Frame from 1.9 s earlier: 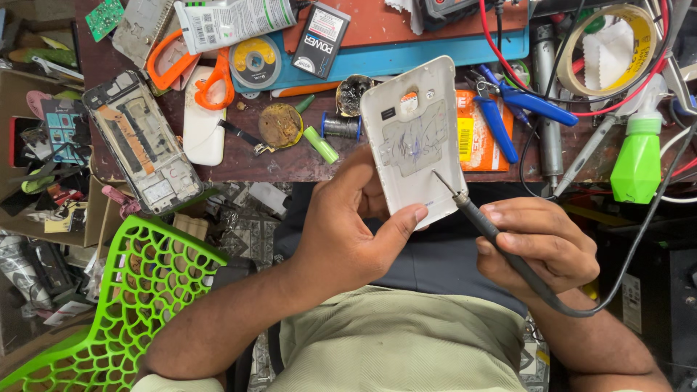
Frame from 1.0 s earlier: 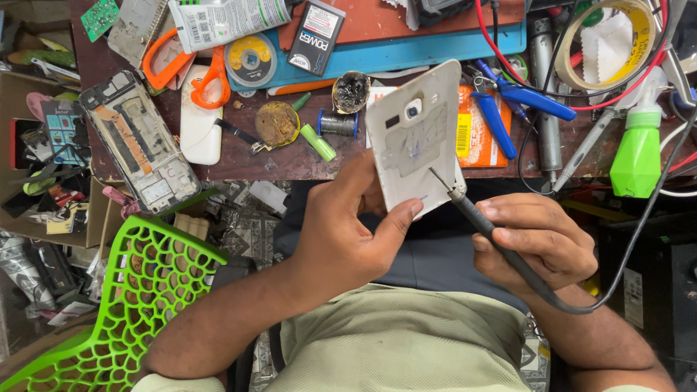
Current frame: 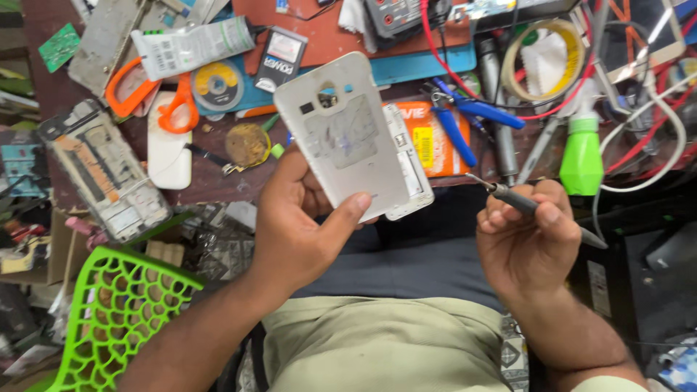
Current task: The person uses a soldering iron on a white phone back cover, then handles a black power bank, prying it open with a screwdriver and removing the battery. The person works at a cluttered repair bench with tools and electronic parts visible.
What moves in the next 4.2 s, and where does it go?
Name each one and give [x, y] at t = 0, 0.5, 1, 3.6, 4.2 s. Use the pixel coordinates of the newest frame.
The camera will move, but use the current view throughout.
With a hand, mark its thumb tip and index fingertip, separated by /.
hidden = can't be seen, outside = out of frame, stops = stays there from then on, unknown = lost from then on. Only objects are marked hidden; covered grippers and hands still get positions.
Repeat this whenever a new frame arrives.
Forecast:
white phone back cover: [342, 135] [328, 131] [342, 147] [356, 141] [260, 125]
soldering iron with dark grey handle: [523, 204] outside outside hidden hidden
left hand: [361, 199]/[343, 150] [348, 184]/[330, 130] [357, 197]/[346, 152] [360, 201]/[353, 143] [271, 176]/[256, 153]
right hand: [545, 216]/[536, 216] outside outside outside [398, 199]/[388, 190]

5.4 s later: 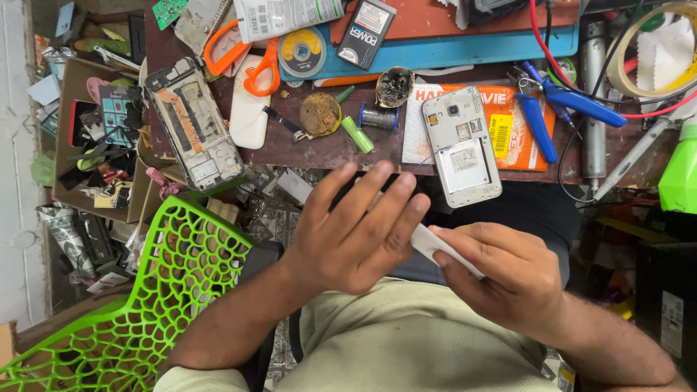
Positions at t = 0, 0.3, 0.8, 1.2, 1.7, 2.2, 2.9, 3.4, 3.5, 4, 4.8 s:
white phone back cover: [441, 249] [433, 251] [436, 251] [458, 245] [453, 278] [454, 332] [455, 345] [455, 346] [455, 344] [449, 269] [351, 152]
thin red and blue wire: [402, 202] [402, 202] [402, 202] [402, 202] [402, 202] [402, 202] [402, 202] [402, 202] [402, 202] [402, 202] [415, 189]
left hand: [411, 225]/[418, 196] [409, 230]/[413, 213] [389, 232]/[398, 215] [341, 197]/[336, 187] [426, 307]/[438, 273] [383, 383]/[427, 338] outside/[422, 353] outside/[414, 356] outside/[407, 356] [434, 307]/[433, 298] [306, 140]/[386, 131]
right hand: [437, 251]/[436, 226] [434, 258]/[431, 235] [451, 253]/[443, 229] [515, 248]/[502, 229] [490, 284]/[479, 260] [499, 355]/[472, 336] [485, 370]/[467, 353] [498, 375]/[480, 353] [496, 371]/[477, 349] [473, 285]/[474, 265] [427, 194]/[422, 183]

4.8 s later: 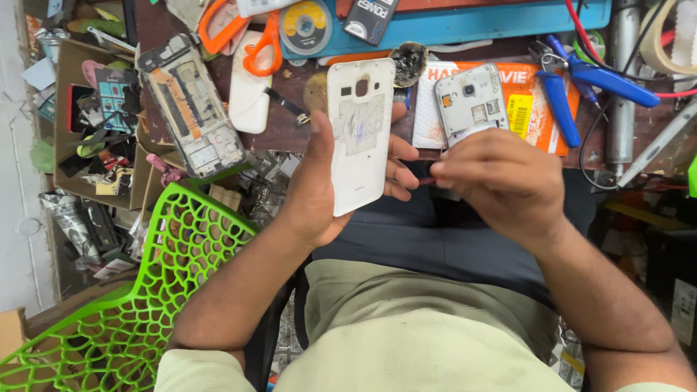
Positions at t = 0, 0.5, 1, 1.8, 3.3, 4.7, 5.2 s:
white phone back cover: [359, 135] [381, 154] [387, 159] [405, 171] [400, 173] [399, 173] [410, 191]
thin red and blue wire: [427, 174] [419, 177] [410, 180] hidden hidden hidden [441, 153]
left hand: [311, 123]/[396, 112] [345, 158]/[411, 122] [356, 172]/[409, 123] [398, 210]/[416, 131] [398, 217]/[405, 131] [398, 222]/[402, 135] [402, 182]/[385, 140]
right hand: [439, 180]/[435, 168] [433, 182]/[436, 176] [425, 185]/[430, 180] [420, 188]/[421, 179] [416, 194]/[416, 180] [421, 193]/[422, 186] [421, 225]/[424, 166]

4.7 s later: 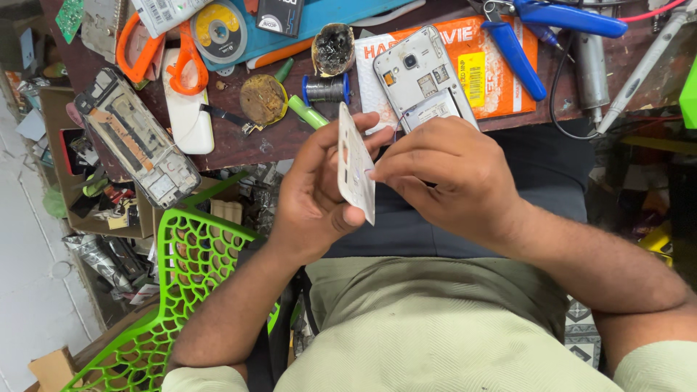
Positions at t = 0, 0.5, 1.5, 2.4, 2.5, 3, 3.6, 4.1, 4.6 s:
white phone back cover: [355, 166] [374, 181] [420, 110] [414, 118] [416, 113] [429, 112] [437, 123] [427, 167] [429, 172]
white smartphone body: [425, 87] [425, 87] [425, 87] [425, 87] [425, 87] [439, 83] [446, 93] [405, 170] [403, 179]
thin red and blue wire: hidden [390, 137] [411, 160] [447, 180] [438, 178] [467, 182] [504, 193] [504, 230] [544, 215]
left hand: [357, 219]/[355, 123] [365, 172]/[341, 131] [413, 193]/[399, 185] [413, 174]/[416, 159] [408, 167]/[418, 150] [425, 153]/[452, 149] [412, 149]/[443, 139] [433, 192]/[423, 133] [431, 221]/[406, 117]
right hand: [388, 180]/[384, 174] [389, 215]/[378, 153] [433, 100]/[435, 59] [446, 153]/[439, 105] [443, 153]/[445, 106] [448, 154]/[465, 118] [447, 166]/[463, 129] [440, 215]/[454, 170] [442, 224]/[455, 176]

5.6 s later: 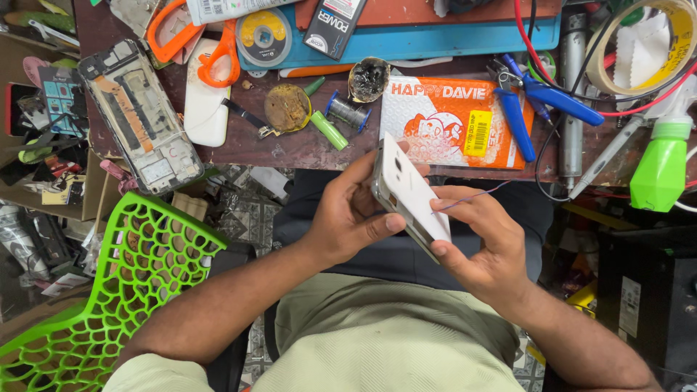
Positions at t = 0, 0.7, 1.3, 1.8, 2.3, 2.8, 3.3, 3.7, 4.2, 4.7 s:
white phone back cover: [415, 196] [401, 200] [444, 225] [454, 249] [433, 250] [414, 225] [425, 227] [427, 233] [447, 200] [409, 214]
white smartphone body: [405, 203] [396, 203] [447, 231] [458, 250] [440, 249] [420, 225] [429, 231] [432, 235] [453, 195] [413, 214]
thin red and blue wire: [485, 193] [484, 210] [499, 204] [484, 254] [487, 260] [449, 259] [425, 218] [418, 212] [510, 239] [421, 272]
left hand: [399, 224]/[401, 146] [392, 237]/[366, 145] [390, 232]/[383, 202] [395, 249]/[407, 236] [407, 276]/[426, 257] [414, 260]/[411, 252] [419, 237]/[409, 216] [398, 229]/[395, 220] [400, 224]/[395, 165] [396, 210]/[385, 151]
right hand: [430, 243]/[438, 207] [415, 261]/[422, 214] [479, 227]/[494, 222] [487, 272]/[499, 265] [468, 284]/[479, 273] [449, 235]/[438, 199] [443, 241]/[445, 217] [437, 242]/[445, 219] [510, 198]/[505, 183] [426, 247]/[405, 233]

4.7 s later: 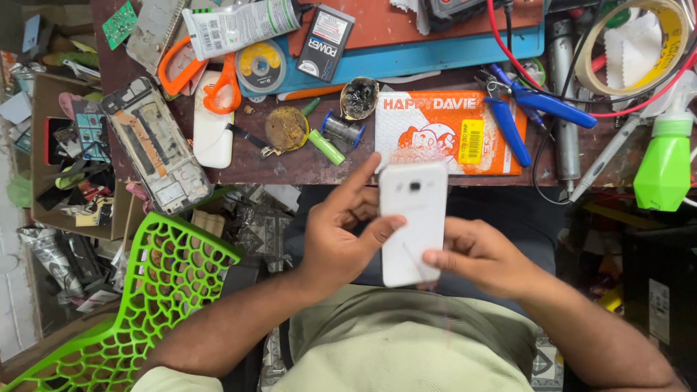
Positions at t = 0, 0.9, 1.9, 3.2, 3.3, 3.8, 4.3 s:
white phone back cover: [413, 223] [432, 231] [438, 191] [416, 157] [421, 153] [425, 154] [398, 174]
white smartphone body: [413, 223] [427, 231] [438, 191] [416, 157] [421, 153] [425, 154] [398, 174]
thin red and blue wire: [427, 281] [462, 277] [431, 267] [431, 222] [435, 220] [436, 217] [431, 208]
left hand: [397, 220]/[385, 163] [440, 305]/[419, 222] [413, 245]/[416, 200] [399, 210]/[403, 171] [398, 210]/[402, 172] [400, 207]/[404, 168] [393, 247]/[370, 151]
right hand: [433, 256]/[411, 241] [438, 222]/[415, 219] [483, 207]/[478, 197] outside outside/[475, 387] [474, 177]/[497, 142] [417, 193]/[417, 126]

